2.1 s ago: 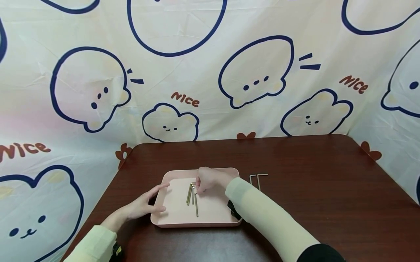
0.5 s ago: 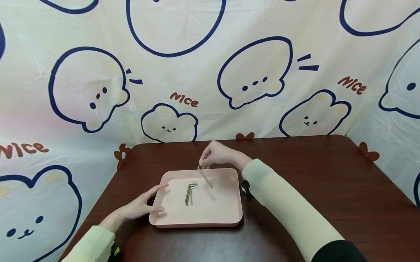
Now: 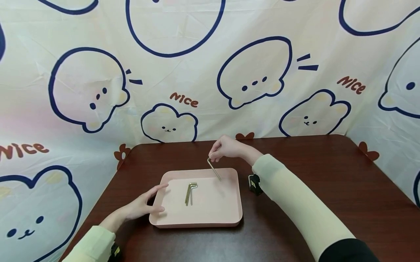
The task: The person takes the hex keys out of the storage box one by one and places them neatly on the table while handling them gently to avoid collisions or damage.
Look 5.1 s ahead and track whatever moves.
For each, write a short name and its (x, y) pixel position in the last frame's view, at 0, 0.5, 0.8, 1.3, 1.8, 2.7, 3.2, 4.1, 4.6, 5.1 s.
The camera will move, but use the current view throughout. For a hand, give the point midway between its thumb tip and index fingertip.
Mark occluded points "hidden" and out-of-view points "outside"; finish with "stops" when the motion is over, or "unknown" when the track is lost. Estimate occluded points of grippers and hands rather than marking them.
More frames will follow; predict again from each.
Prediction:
long brass-colored hex key: (213, 169) (227, 163) (236, 161) (253, 159) (263, 161) (271, 169) (271, 177) (270, 183) stops
right hand: (205, 157) (221, 152) (231, 150) (249, 148) (259, 150) (268, 158) (268, 166) (267, 174) stops

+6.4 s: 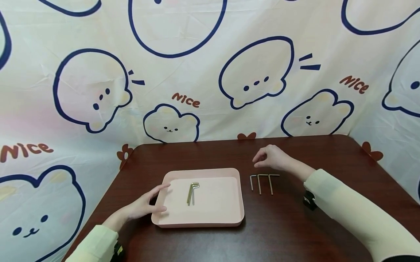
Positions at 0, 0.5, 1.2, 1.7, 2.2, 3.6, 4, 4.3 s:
right hand: (250, 165) (233, 165) (217, 167) (209, 167) (201, 172) (188, 190) stops

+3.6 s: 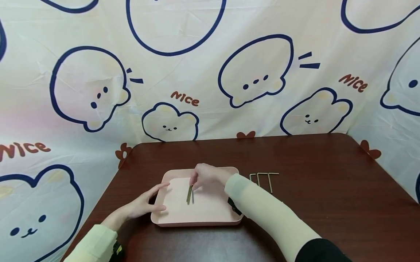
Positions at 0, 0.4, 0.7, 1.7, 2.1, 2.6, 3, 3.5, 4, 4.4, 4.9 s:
silver hex key: (193, 194) (192, 195) (192, 196) (192, 198) (193, 197) (194, 195) (197, 188) (205, 181) (216, 175) (224, 173) (233, 173)
right hand: (188, 189) (189, 189) (189, 190) (190, 191) (190, 189) (189, 185) (192, 179) (200, 172) (211, 167) (219, 166) (228, 164)

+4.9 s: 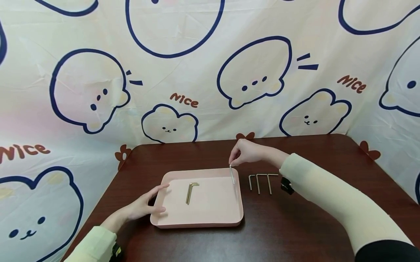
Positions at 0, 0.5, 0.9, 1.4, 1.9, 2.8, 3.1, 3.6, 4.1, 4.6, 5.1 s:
silver hex key: (232, 174) (243, 173) (254, 170) (267, 171) (275, 173) (282, 179) stops
right hand: (226, 166) (237, 165) (250, 162) (262, 162) (271, 165) (278, 172) (277, 173) (275, 174) (274, 174) (274, 171) (266, 166)

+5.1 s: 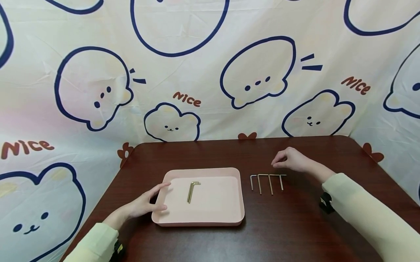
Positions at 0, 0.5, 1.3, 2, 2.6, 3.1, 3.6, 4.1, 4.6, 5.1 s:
right hand: (268, 166) (262, 164) (248, 163) (228, 165) (216, 168) (208, 171) (203, 174) (197, 176) (194, 179) (190, 183)

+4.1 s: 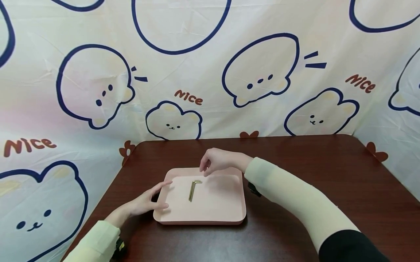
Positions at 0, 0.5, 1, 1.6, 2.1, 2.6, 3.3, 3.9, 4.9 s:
brass-colored hex key: (193, 189) (193, 189) (193, 189) (193, 189) (193, 191) (193, 190) (192, 197) stops
right hand: (199, 174) (195, 178) (192, 182) (190, 184) (191, 187) (192, 184) (190, 189) (190, 190) (189, 186)

